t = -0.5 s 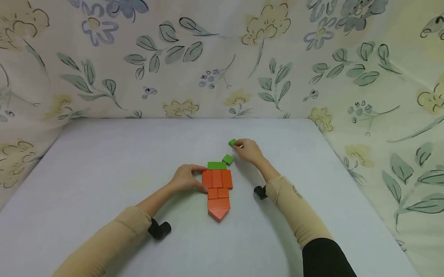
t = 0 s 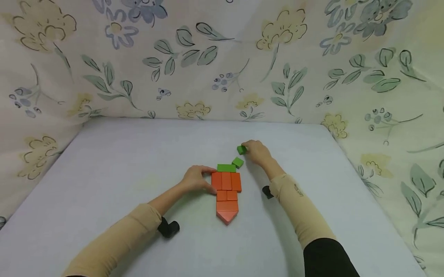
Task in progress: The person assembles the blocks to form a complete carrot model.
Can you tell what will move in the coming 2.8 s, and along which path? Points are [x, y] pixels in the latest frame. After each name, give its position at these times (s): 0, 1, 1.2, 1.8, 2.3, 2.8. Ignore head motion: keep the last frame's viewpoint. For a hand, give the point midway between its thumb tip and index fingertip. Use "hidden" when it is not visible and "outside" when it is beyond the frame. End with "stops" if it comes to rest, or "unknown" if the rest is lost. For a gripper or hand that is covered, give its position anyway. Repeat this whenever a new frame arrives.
small green cube block: [235, 149] [219, 156] [217, 157] [216, 160] stops

